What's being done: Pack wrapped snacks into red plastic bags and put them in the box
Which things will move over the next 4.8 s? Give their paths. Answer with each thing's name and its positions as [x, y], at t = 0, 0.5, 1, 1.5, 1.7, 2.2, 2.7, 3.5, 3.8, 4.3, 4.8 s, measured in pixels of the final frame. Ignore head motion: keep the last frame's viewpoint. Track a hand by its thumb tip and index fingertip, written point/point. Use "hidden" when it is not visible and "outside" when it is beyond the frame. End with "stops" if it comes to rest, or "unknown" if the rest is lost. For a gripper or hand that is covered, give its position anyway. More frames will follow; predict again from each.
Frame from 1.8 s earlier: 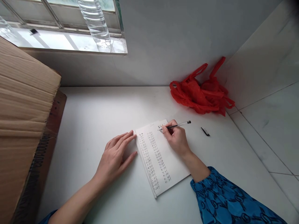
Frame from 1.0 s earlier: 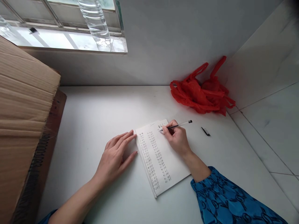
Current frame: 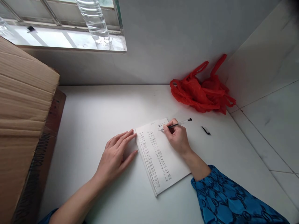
black and clear ballpoint pen: [176, 124] [176, 126] [176, 125] [176, 125] [176, 125] [178, 127] [177, 127] [178, 127] [180, 127] [180, 127] [185, 132]
right hand: [164, 126]/[168, 132] [163, 128]/[167, 132] [164, 128]/[167, 133] [164, 128]/[168, 133] [165, 128]/[169, 133] [165, 129]/[170, 134] [165, 129]/[169, 134] [166, 129]/[170, 134] [167, 128]/[171, 133] [167, 127]/[170, 133] [171, 132]/[174, 138]

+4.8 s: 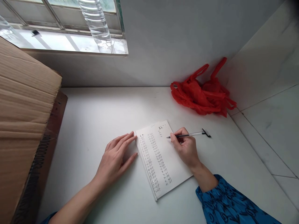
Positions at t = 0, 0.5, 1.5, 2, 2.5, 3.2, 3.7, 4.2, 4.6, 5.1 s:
right hand: [171, 135]/[175, 141] [168, 134]/[171, 139] [166, 136]/[169, 140] [167, 136]/[169, 139] [166, 136]/[169, 140] [166, 136]/[168, 140] [166, 136]/[169, 140] [167, 136]/[170, 140] stops

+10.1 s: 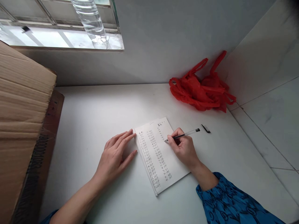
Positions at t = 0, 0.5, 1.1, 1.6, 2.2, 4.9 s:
black and clear ballpoint pen: [182, 135] [183, 135] [185, 134] [183, 134] [186, 135] [236, 162]
left hand: [134, 150]/[136, 136] [134, 149]/[136, 135] [134, 150]/[136, 135] [135, 150]/[136, 136] [134, 150]/[136, 135] outside
right hand: [169, 137]/[173, 143] [169, 136]/[174, 142] [171, 135]/[175, 142] [170, 136]/[174, 142] [171, 136]/[176, 142] [240, 121]/[230, 114]

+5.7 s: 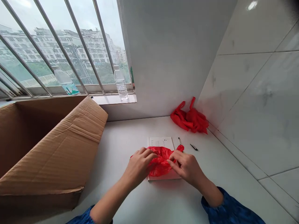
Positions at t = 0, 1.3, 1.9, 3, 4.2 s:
red plastic bag with wrapped snacks: [160, 161] [164, 162] [155, 153] [157, 162] [160, 160]
left hand: [154, 161]/[157, 159] [162, 164]/[162, 163] [137, 138]/[137, 139] [136, 166]/[133, 182] [133, 171]/[138, 183]
right hand: [169, 160]/[171, 164] [168, 161]/[169, 162] [173, 137]/[174, 141] [167, 163]/[166, 168] unknown

